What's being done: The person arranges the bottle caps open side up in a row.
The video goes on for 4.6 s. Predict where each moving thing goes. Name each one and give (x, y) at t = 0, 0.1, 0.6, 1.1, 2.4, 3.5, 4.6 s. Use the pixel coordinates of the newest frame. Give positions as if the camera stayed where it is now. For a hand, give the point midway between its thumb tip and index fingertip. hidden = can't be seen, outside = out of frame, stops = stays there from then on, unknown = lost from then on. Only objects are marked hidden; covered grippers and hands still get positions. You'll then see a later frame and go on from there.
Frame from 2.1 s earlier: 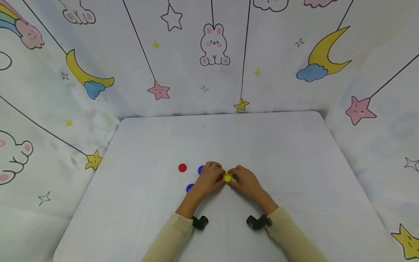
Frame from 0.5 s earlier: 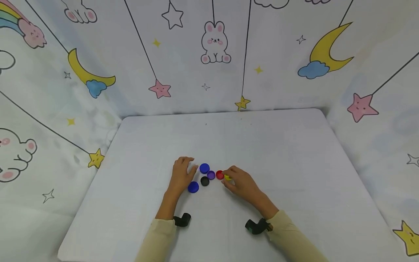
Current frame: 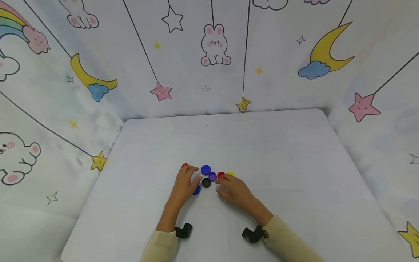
blue bottle cap: (196, 189) (196, 189) (196, 189) (195, 189) (196, 185) (201, 185) (218, 179)
left hand: (201, 174) (200, 175) (199, 184) (197, 191) (196, 186) (202, 183) (218, 181)
right hand: (217, 188) (214, 191) (207, 193) (202, 193) (200, 189) (202, 187) (220, 182)

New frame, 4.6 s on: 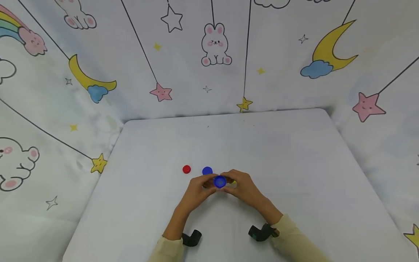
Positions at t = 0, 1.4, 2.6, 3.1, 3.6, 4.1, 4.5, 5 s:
blue bottle cap: (220, 182) (245, 180) (240, 180) stops
left hand: (220, 184) (244, 181) (231, 173) (202, 168) (185, 169) stops
right hand: (222, 185) (247, 183) (241, 173) (227, 167) (198, 168) (190, 167) (189, 168) (186, 170)

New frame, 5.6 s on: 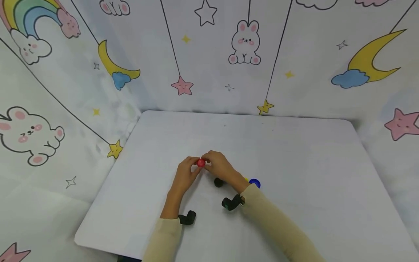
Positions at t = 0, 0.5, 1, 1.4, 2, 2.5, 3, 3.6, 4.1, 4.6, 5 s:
red bottle cap: (201, 163) (219, 158) (241, 161) (249, 162) (256, 160) (255, 159) (259, 164) (268, 178) (273, 186) stops
left hand: (202, 164) (221, 160) (244, 163) (251, 163) (258, 162) (256, 159) (261, 162) (269, 179) (273, 187) stops
right hand: (203, 164) (222, 161) (243, 163) (252, 165) (259, 163) (257, 160) (260, 167) (270, 180) (275, 189) (273, 190) (271, 189)

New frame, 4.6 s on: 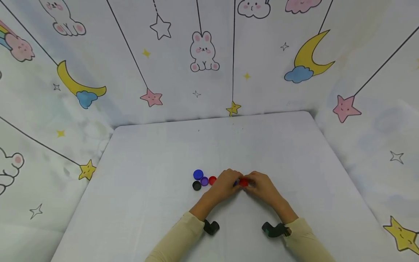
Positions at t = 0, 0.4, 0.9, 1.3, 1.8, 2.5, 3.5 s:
left hand: (245, 183) (243, 181) (240, 181) (218, 180) (199, 185) (198, 189) (202, 185)
right hand: (245, 184) (243, 183) (241, 180) (239, 178) (218, 192) (197, 192) (211, 188)

